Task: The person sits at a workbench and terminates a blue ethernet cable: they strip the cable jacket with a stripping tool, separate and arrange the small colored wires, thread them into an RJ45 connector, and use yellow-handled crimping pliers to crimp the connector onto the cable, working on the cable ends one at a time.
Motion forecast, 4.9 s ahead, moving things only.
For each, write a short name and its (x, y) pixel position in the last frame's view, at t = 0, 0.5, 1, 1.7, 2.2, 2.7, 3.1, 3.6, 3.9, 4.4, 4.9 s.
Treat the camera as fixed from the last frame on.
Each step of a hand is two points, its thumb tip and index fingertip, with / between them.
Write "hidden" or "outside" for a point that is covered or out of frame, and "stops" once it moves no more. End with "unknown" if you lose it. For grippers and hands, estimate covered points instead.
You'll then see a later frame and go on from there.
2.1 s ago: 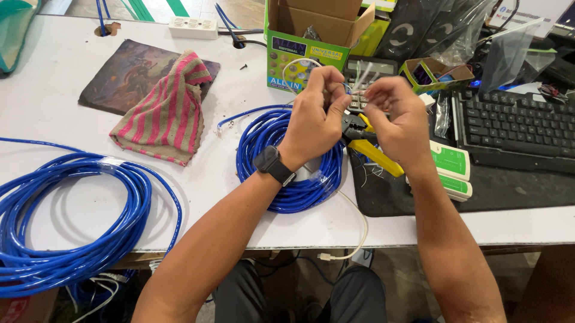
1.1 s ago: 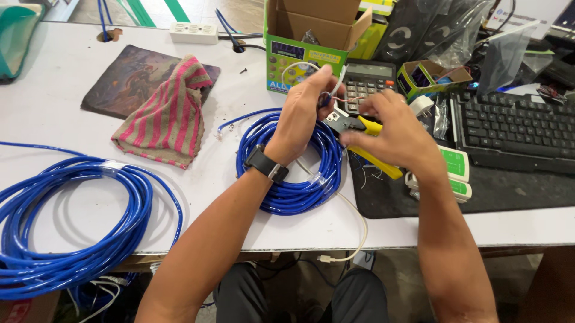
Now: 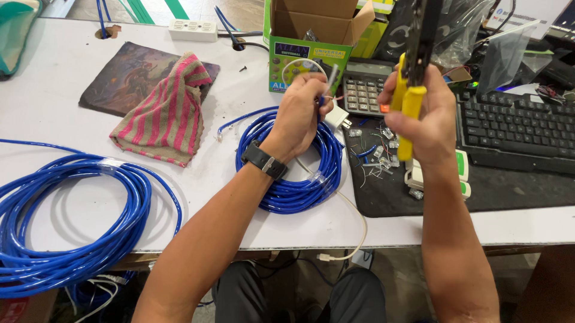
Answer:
yellow-handled crimping pliers: (413, 76) (374, 88) (383, 85) (346, 103) (338, 116) (336, 115) (335, 112) (335, 114) (349, 94) (393, 80) (380, 114)
left hand: (321, 86)/(326, 79) (328, 82)/(334, 78) (339, 96)/(344, 87) (354, 114)/(355, 99) (348, 131)/(356, 114) (341, 126)/(347, 114) (342, 125)/(350, 111) (337, 126)/(346, 112) (342, 119)/(345, 101) (339, 101)/(338, 107) (338, 93)/(337, 82)
right hand: (392, 117)/(396, 74) (368, 124)/(358, 87) (384, 106)/(360, 85) (347, 135)/(374, 78) (344, 139)/(362, 83) (350, 139)/(355, 87) (350, 136)/(356, 87) (352, 134)/(355, 89) (350, 130)/(360, 86) (379, 110)/(414, 71) (393, 150)/(400, 100)

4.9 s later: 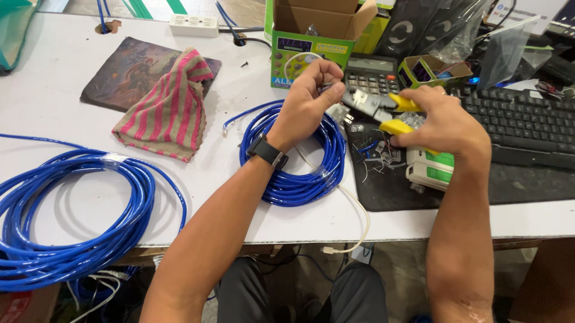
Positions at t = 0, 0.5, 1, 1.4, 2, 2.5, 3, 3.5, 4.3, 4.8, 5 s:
yellow-handled crimping pliers: (382, 109) (371, 134) stops
left hand: (342, 87)/(342, 76) (344, 96)/(343, 89) (348, 98)/(345, 91) (336, 80)/(335, 76) (331, 79)/(335, 74) (328, 77)/(330, 73) (331, 80)/(334, 75) (340, 85)/(339, 81) (323, 86)/(324, 81) (322, 86)/(323, 84) (324, 85)/(327, 78)
right hand: (396, 145)/(403, 95) (378, 159)/(383, 111) (378, 112)/(370, 122) (349, 94)/(354, 94) (379, 65)/(380, 65) (361, 92)/(354, 82) (368, 84)/(360, 83) (364, 84)/(365, 88) (399, 186)/(403, 181) (367, 201)/(370, 192) (352, 119)/(353, 108)

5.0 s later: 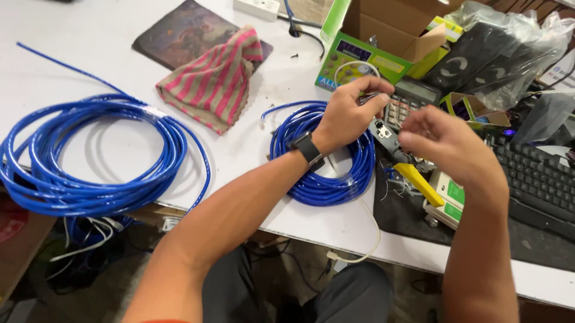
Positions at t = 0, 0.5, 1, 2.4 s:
small coil of blue ethernet cable: (323, 154) (327, 155) (335, 154) (335, 155)
left hand: (385, 98)/(389, 92) (390, 104)/(398, 102) (396, 103)/(401, 95) (403, 133)/(414, 93)
right hand: (402, 138)/(405, 128) (395, 117)/(399, 114) (406, 111)/(412, 106) (427, 111)/(423, 103)

